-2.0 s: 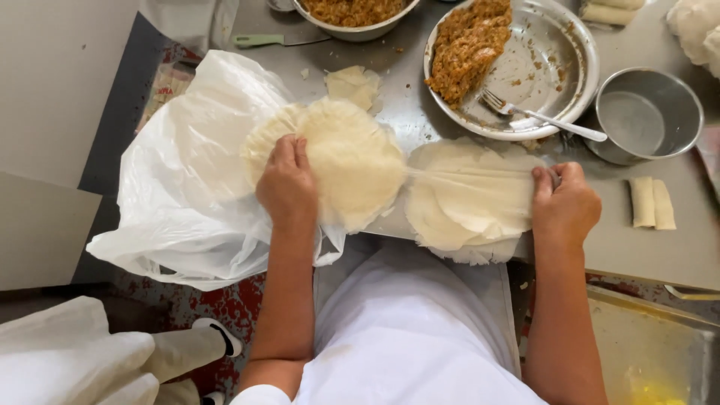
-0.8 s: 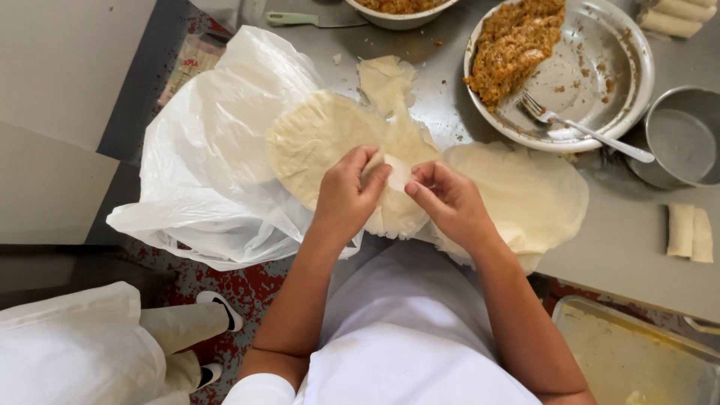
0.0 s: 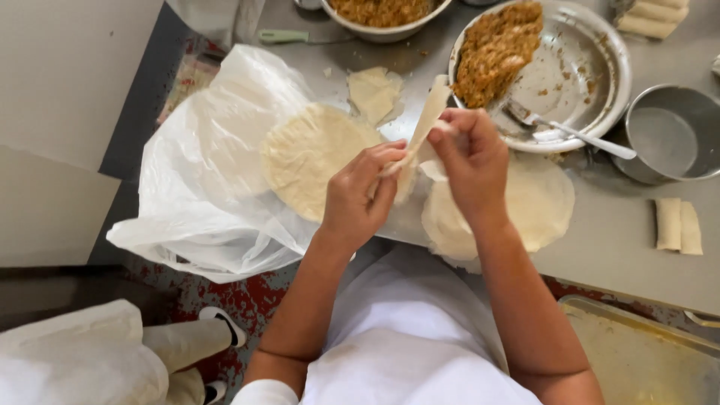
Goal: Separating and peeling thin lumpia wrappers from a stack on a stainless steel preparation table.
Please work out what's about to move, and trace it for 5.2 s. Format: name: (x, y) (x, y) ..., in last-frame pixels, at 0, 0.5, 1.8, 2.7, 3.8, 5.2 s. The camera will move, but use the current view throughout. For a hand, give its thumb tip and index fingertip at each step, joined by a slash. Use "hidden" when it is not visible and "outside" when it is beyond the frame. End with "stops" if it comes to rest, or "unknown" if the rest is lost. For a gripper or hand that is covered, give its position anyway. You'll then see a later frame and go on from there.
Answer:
thin stack of lumpia wrappers: (419, 137) (411, 153) (377, 181) (371, 181) (385, 165) (381, 176)
round lumpia wrapper: hidden hidden (457, 203) (482, 200) (533, 154) (503, 199)
left hand: (400, 167)/(408, 151) (368, 155)/(387, 140) (341, 154)/(342, 155) (345, 145)/(356, 138) (407, 234)/(411, 209) (357, 207)/(363, 214)
right hand: (431, 131)/(449, 136) (446, 145)/(448, 135) (481, 175)/(492, 185) (537, 169)/(552, 161) (608, 129)/(594, 120) (377, 221)/(374, 210)

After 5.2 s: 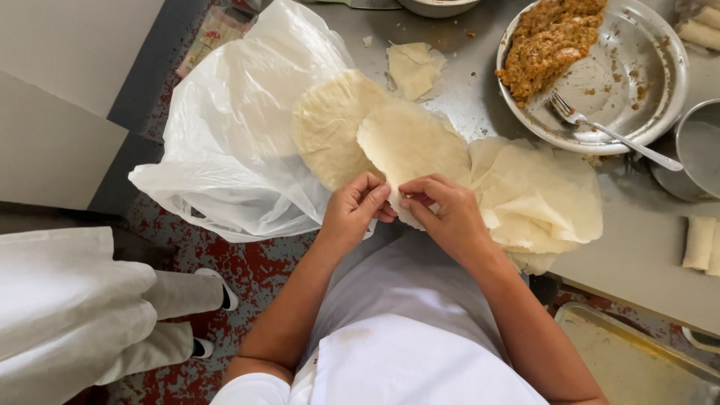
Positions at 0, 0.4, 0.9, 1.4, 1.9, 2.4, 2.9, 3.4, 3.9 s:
thin stack of lumpia wrappers: (414, 155) (419, 149) (413, 152) (415, 154) (416, 158) (415, 156) (414, 160) (421, 162) (415, 173)
left hand: (384, 185)/(388, 193) (401, 191)/(405, 199) (388, 183)/(392, 192) (393, 195)/(398, 206) (401, 200)/(398, 214) (398, 195)/(397, 209) (397, 206)/(390, 215) (388, 205)/(381, 210) (373, 188)/(376, 196)
right hand: (403, 201)/(402, 190) (411, 197)/(409, 181) (398, 214)/(400, 197) (400, 203)/(402, 194) (412, 208)/(412, 206) (407, 218)/(411, 213) (419, 192)/(423, 197) (423, 182)/(423, 179) (436, 163)/(443, 170)

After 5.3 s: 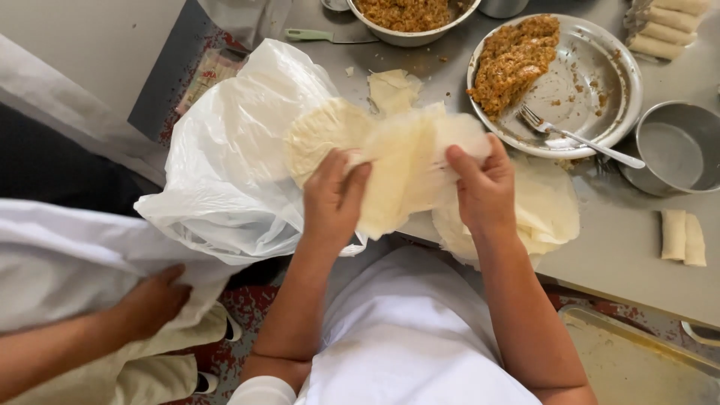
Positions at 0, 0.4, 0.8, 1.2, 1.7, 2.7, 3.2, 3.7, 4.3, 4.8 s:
thin stack of lumpia wrappers: (396, 171) (391, 165) (408, 180) (396, 207) (280, 151) (375, 162) (374, 163) (379, 168) (395, 164) (392, 163)
round lumpia wrapper: (456, 146) (466, 158) (474, 175) (480, 189) (486, 204) (500, 199) stops
left hand: (368, 165)/(369, 164) (345, 149)/(348, 153) (377, 171)/(387, 159) (352, 172)/(360, 174) (284, 131)/(291, 142) (327, 175)/(324, 153) (333, 188)/(341, 192) (324, 174)/(333, 182) (371, 184)/(375, 192) (379, 184)/(384, 192)
right hand: (448, 145)/(462, 142) (470, 156)/(487, 155) (453, 158)/(464, 149) (453, 183)/(463, 186) (532, 178)/(544, 183) (380, 238)/(377, 201) (379, 219)/(381, 214) (393, 223)/(398, 223) (377, 193)/(382, 187) (395, 188)/(392, 191)

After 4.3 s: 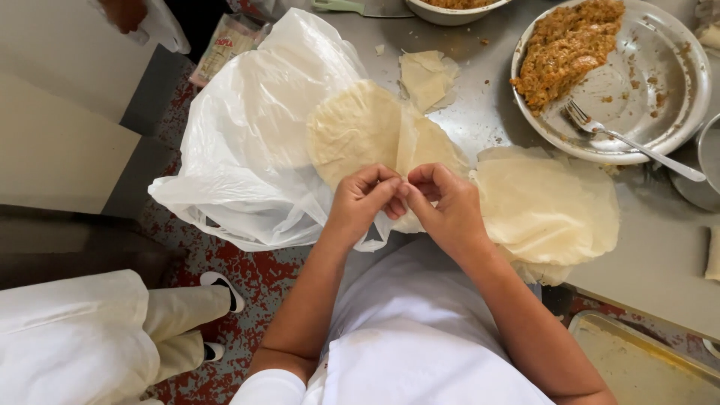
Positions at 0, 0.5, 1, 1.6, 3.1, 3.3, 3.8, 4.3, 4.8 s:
thin stack of lumpia wrappers: (428, 158) (423, 156) (428, 170) (451, 105) (426, 163) (420, 161) (417, 182) (399, 136) (401, 136)
left hand: (399, 179)/(403, 187) (409, 180)/(413, 187) (421, 191)/(417, 195) (383, 175)/(420, 138) (403, 192)/(406, 196) (377, 162)/(377, 155) (401, 135)/(392, 149) (358, 181)/(371, 185) (358, 175)/(367, 180)
right hand: (405, 188)/(410, 181) (423, 183)/(420, 186) (442, 160)/(437, 157) (417, 165)/(414, 163) (417, 175)/(419, 177) (383, 205)/(383, 207) (437, 161)/(442, 186) (391, 191)/(395, 165) (381, 193)/(382, 186)

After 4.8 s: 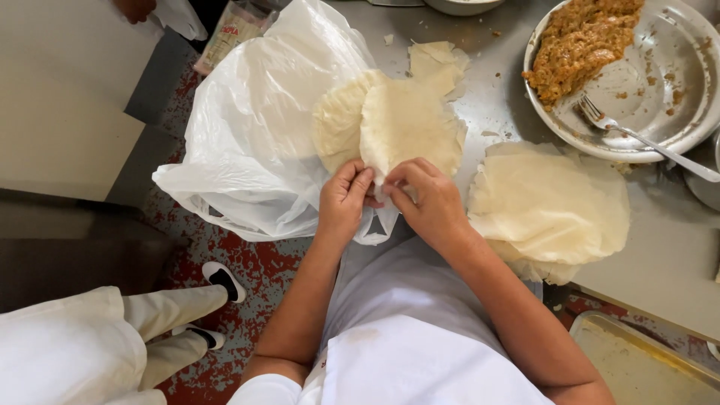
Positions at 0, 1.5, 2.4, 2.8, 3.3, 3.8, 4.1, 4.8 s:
thin stack of lumpia wrappers: (411, 129) (419, 140) (434, 171) (435, 135) (436, 167) (503, 185) (458, 144) (393, 126)
round lumpia wrapper: hidden hidden hidden hidden hidden hidden (548, 170) (684, 134)
left hand: (365, 168)/(374, 174) (381, 171)/(381, 159) (406, 180)/(407, 181) (408, 131)/(414, 141) (442, 165)/(436, 134) (479, 146)/(485, 142) (409, 121)/(411, 139) (396, 118)/(361, 92)
right hand: (387, 187)/(389, 180) (419, 159)/(418, 160) (453, 135)/(451, 143) (472, 139)/(471, 147) (441, 173)/(455, 154) (557, 137)/(550, 142) (627, 122)/(620, 126) (676, 61)/(632, 49)

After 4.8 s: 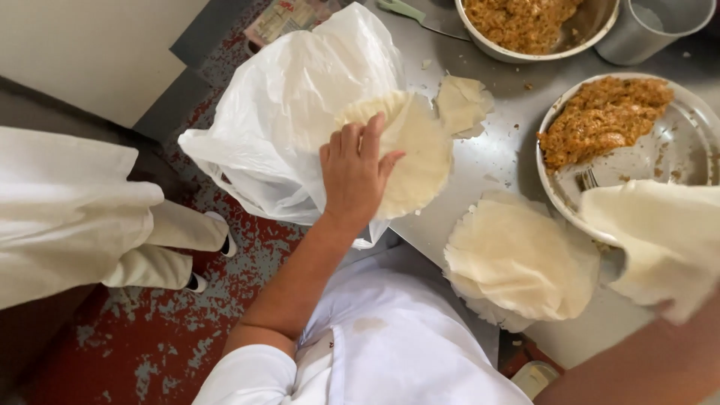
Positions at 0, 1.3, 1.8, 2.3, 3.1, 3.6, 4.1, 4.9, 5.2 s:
thin stack of lumpia wrappers: (399, 155) (435, 176) (433, 181) (430, 188) (422, 214) (436, 226) (409, 189) (388, 151) (388, 151)
round lumpia wrapper: (658, 236) (534, 260) (534, 260) (534, 260) (534, 260) (534, 260) hidden hidden hidden
round lumpia wrapper: hidden hidden hidden hidden hidden hidden (489, 248) (509, 256) (509, 256)
left hand: (404, 149)/(379, 117) (403, 202)/(403, 203) (402, 189)/(404, 189) (412, 184)/(406, 186) (424, 181)/(426, 173) (432, 184)/(431, 197) (370, 135)/(376, 154) (522, 286)/(541, 241) (392, 213)/(392, 213)
right hand: (649, 181)/(625, 153) (409, 204)/(411, 202) (425, 202)/(423, 203) (443, 184)/(450, 183) (442, 195)/(439, 190) (468, 198)/(465, 206) (534, 248)/(530, 257) (616, 276)/(644, 275) (519, 241)/(527, 233)

